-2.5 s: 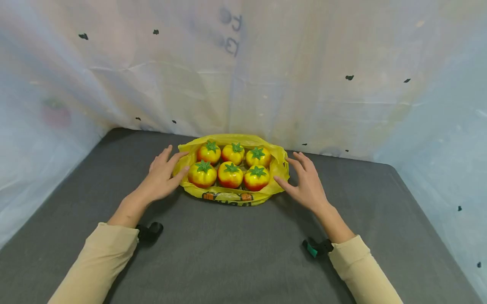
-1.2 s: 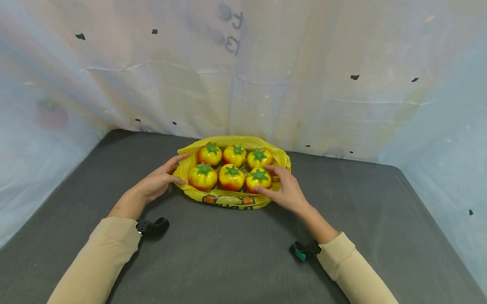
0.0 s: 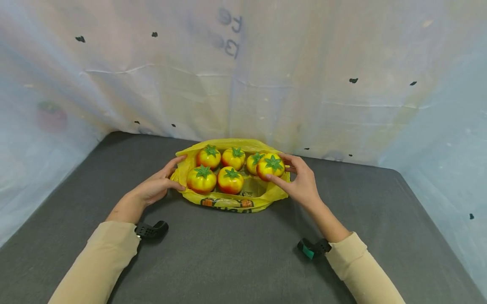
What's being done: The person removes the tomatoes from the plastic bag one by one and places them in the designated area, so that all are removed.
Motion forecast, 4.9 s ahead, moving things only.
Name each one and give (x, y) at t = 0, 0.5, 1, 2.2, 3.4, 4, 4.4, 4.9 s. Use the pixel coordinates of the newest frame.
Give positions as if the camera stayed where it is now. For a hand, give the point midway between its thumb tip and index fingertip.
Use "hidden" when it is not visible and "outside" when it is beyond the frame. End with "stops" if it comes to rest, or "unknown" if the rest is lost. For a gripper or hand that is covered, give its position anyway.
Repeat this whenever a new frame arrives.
yellow-red tomato: (270, 167) (284, 159) (297, 152) (304, 164) stops
right hand: (271, 167) (284, 157) (298, 152) (304, 162) (298, 151) (273, 149) (260, 154) (255, 160)

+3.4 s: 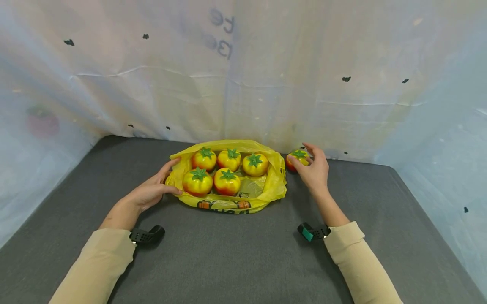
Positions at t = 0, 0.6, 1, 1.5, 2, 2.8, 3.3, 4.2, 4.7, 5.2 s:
yellow-red tomato: (255, 165) (255, 165) (255, 165) (254, 165) (254, 165) (258, 162) (271, 163) (304, 162) (320, 163) (328, 165)
right hand: (293, 150) (269, 149) (256, 154) (252, 161) (253, 163) (258, 162) (270, 162) (305, 163) (320, 162) (328, 163)

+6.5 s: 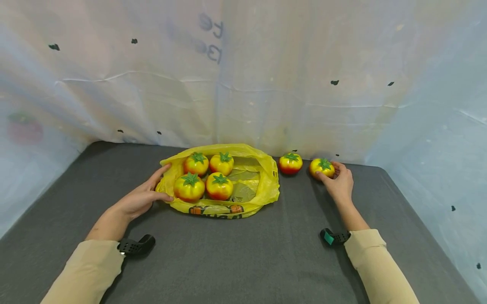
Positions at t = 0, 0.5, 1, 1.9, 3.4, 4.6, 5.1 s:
yellow-red tomato: (219, 187) (219, 187) (219, 187) (219, 187) (219, 187) (221, 186) (237, 180)
right hand: (324, 168) (325, 165) (316, 157) (283, 156) (235, 171) (218, 183) (234, 177)

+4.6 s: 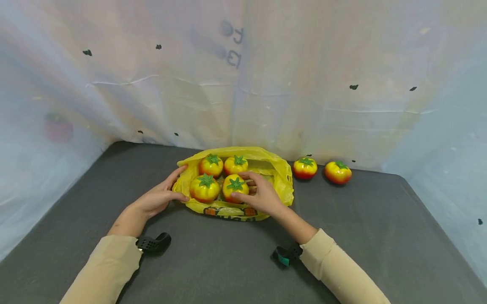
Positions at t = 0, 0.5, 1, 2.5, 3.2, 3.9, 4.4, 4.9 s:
yellow-red tomato: (235, 188) (251, 182) (269, 176) (333, 166) (355, 163) (370, 168) (371, 173) (370, 176)
right hand: (232, 185) (248, 179) (268, 173) (335, 160) (359, 158) (376, 162) (377, 167) (375, 172)

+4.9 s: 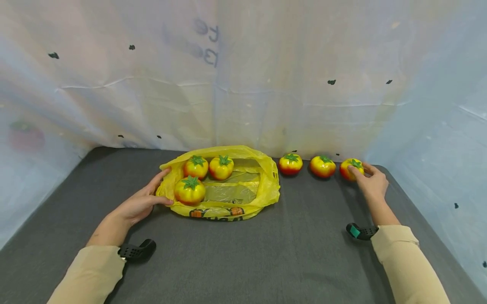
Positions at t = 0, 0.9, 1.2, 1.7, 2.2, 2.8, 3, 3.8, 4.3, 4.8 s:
right hand: (357, 164) (360, 166) (364, 160) (360, 155) (346, 152) (327, 152) (320, 154) (288, 161) (276, 163) (264, 163)

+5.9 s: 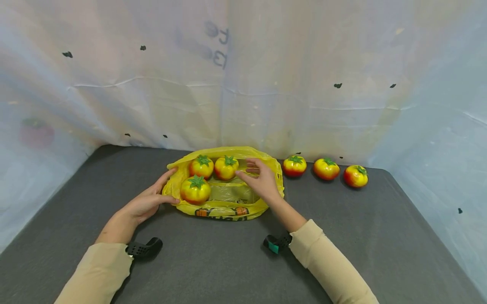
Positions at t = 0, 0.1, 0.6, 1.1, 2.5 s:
right hand: (238, 167) (235, 168) (228, 166) (225, 164) (225, 173)

